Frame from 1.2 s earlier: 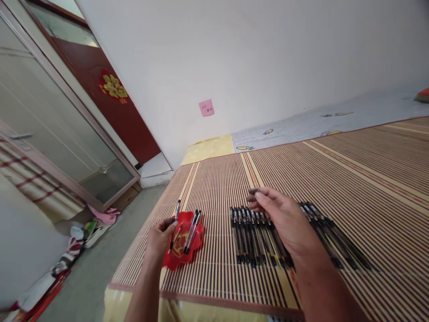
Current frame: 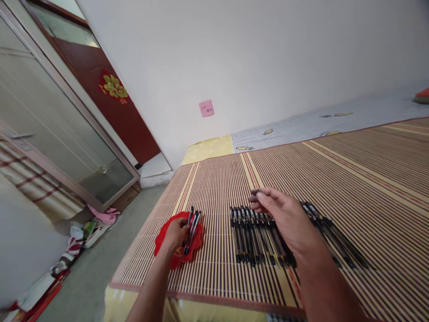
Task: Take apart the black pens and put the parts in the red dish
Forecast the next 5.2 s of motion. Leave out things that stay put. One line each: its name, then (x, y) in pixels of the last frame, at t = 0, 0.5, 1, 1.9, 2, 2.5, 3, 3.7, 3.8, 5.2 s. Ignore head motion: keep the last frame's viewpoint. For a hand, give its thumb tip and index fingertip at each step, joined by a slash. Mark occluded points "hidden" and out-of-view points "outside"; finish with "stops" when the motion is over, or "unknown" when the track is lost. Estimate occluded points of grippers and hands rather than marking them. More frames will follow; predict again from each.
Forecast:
black capped pen: (189, 228) (189, 222) (190, 218) (190, 224) stops
left hand: (190, 225)/(192, 227) (192, 232)/(190, 232) (193, 227)/(192, 229) (182, 213)/(178, 220) (186, 210)/(183, 217) (229, 224)/(229, 226) (232, 233)/(228, 227) (227, 230)/(226, 228) (230, 230)/(228, 228) (231, 233)/(228, 231)
right hand: (256, 193)/(252, 194) (255, 192)/(251, 194) (256, 193)/(251, 194) (271, 186)/(267, 187) stops

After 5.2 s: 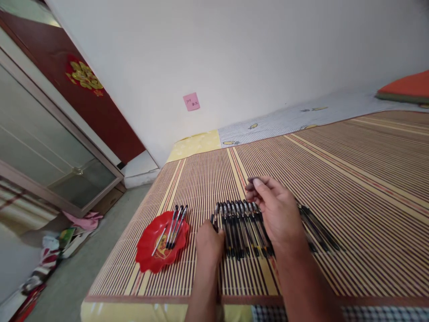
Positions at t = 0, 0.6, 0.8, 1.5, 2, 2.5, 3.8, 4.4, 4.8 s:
black pen barrel: (214, 221) (203, 218) (202, 219) (211, 219) (218, 225) (225, 230) (226, 229) (229, 236) (224, 231)
pen refill with silver tip: hidden hidden hidden (221, 211) (246, 195) (252, 192) (253, 192) (241, 203) (228, 201)
left hand: (218, 229)/(214, 228) (216, 217)/(215, 222) (222, 218)/(219, 222) (227, 216)/(226, 221) (225, 216)/(228, 218) (225, 220)/(235, 225) (230, 225)/(236, 221) (235, 231)/(238, 228) (229, 223)/(232, 220)
right hand: (253, 179)/(250, 182) (244, 183)/(241, 185) (231, 192)/(226, 194) (223, 202)/(224, 203) (259, 177)/(261, 181) (274, 174)/(276, 178) (268, 172)/(268, 175) (249, 182)/(247, 182) (231, 196)/(223, 192)

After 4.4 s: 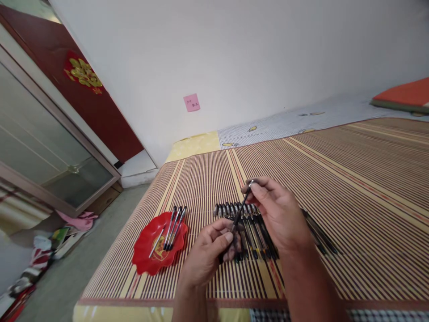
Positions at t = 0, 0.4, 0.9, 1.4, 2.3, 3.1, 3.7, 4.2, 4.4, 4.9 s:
black pen barrel: (229, 238) (224, 233) (223, 232) (221, 226) (225, 229) (223, 226) (226, 228) (235, 229) stops
pen refill with silver tip: (242, 205) (229, 203) (225, 202) (221, 197) (224, 197) (218, 196) (223, 196) (237, 202) (237, 200) (237, 197)
left hand: (236, 233)/(238, 230) (229, 225)/(232, 222) (224, 222)/(229, 218) (224, 218)/(223, 215) (227, 219)/(227, 212) (222, 217)/(221, 212) (225, 216)/(220, 207) (238, 220)/(234, 209) (238, 224)/(237, 212) (239, 221)/(236, 213)
right hand: (250, 184)/(248, 184) (232, 198)/(223, 193) (226, 206)/(221, 204) (217, 205)/(220, 210) (217, 202)/(216, 210) (220, 205)/(212, 206) (221, 200)/(212, 202) (234, 193)/(232, 197) (238, 195)/(230, 197) (244, 186)/(232, 189)

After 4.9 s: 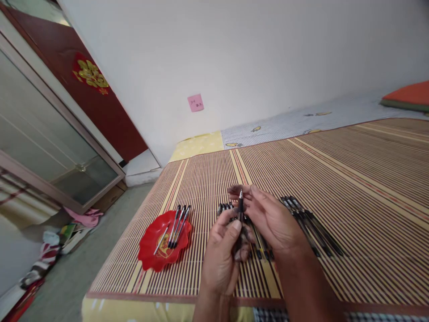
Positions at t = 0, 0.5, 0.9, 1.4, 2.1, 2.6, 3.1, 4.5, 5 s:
black pen barrel: (239, 228) (240, 228) (240, 229) (241, 227) (234, 219) (202, 218) (213, 209) (225, 227) (232, 228)
pen refill with silver tip: (241, 197) (243, 197) (243, 196) (243, 197) (241, 200) (203, 202) (215, 198) (228, 199) (241, 203)
black pen cap: hidden hidden hidden hidden hidden hidden (211, 207) (249, 187) (252, 185)
left hand: (244, 220)/(241, 212) (244, 220)/(239, 211) (245, 220)/(240, 212) (244, 219)/(240, 211) (242, 221)/(240, 207) (211, 212)/(207, 214) (219, 213)/(216, 209) (227, 211)/(232, 219) (237, 216)/(239, 227)
right hand: (249, 186)/(237, 188) (246, 189)/(239, 188) (246, 188)/(240, 189) (247, 188)/(242, 188) (240, 195)/(240, 195) (244, 185)/(238, 187) (252, 183)/(245, 186) (248, 186)/(250, 186) (251, 184)/(254, 183)

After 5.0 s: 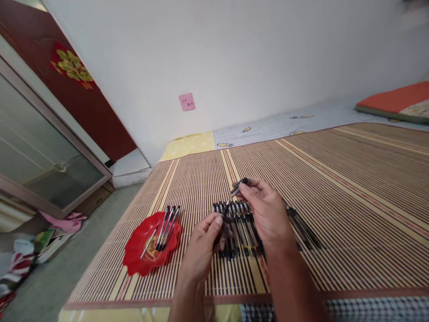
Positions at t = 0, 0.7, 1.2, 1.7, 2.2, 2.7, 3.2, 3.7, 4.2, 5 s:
black pen barrel: (220, 228) (217, 224) (215, 224) (218, 225) (215, 222) (167, 222) (169, 223) (168, 223) (168, 223) (161, 232)
black pen cap: (239, 185) (227, 194) (219, 197) (221, 198) (214, 200) (171, 208) (173, 213) (171, 213) (170, 215) (165, 217)
left hand: (224, 216)/(227, 226) (223, 219)/(220, 217) (221, 216)/(220, 214) (227, 217)/(226, 215) (222, 220)/(218, 218) (169, 225)/(169, 223) (172, 228)/(173, 226) (173, 227)/(173, 224) (172, 226)/(171, 223) (217, 231)/(213, 230)
right hand: (238, 184)/(242, 183) (227, 194)/(229, 191) (225, 195)/(222, 192) (224, 194)/(222, 191) (230, 189)/(228, 184) (227, 191)/(224, 190) (226, 192)/(224, 191) (226, 191)/(222, 192) (226, 191)/(223, 192) (230, 189)/(227, 189)

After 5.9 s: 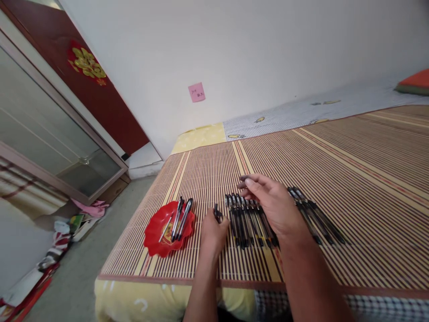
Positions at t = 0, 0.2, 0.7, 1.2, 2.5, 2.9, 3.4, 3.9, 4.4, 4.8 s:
black pen barrel: (217, 215) (221, 216) (222, 215) (214, 212) (218, 206) (226, 211) (228, 213) (223, 216) stops
pen refill with silver tip: hidden hidden hidden (224, 207) (233, 198) (254, 182) (253, 184) (253, 185) (242, 193) (227, 194)
left hand: (223, 218)/(221, 216) (230, 222)/(224, 217) (229, 222)/(223, 218) (223, 216)/(222, 220) (227, 204)/(233, 210) (228, 204)/(235, 222) (231, 207)/(238, 219) (233, 211)/(242, 208) (232, 211)/(234, 213) (228, 210)/(226, 206)
right hand: (244, 179)/(240, 178) (245, 180)/(241, 180) (246, 178)/(242, 178) (246, 179)/(240, 178) (233, 192)/(235, 191) (268, 169)/(270, 170) (266, 169)/(269, 171) (265, 170)/(264, 167) (248, 179)/(245, 177) (237, 192)/(227, 186)

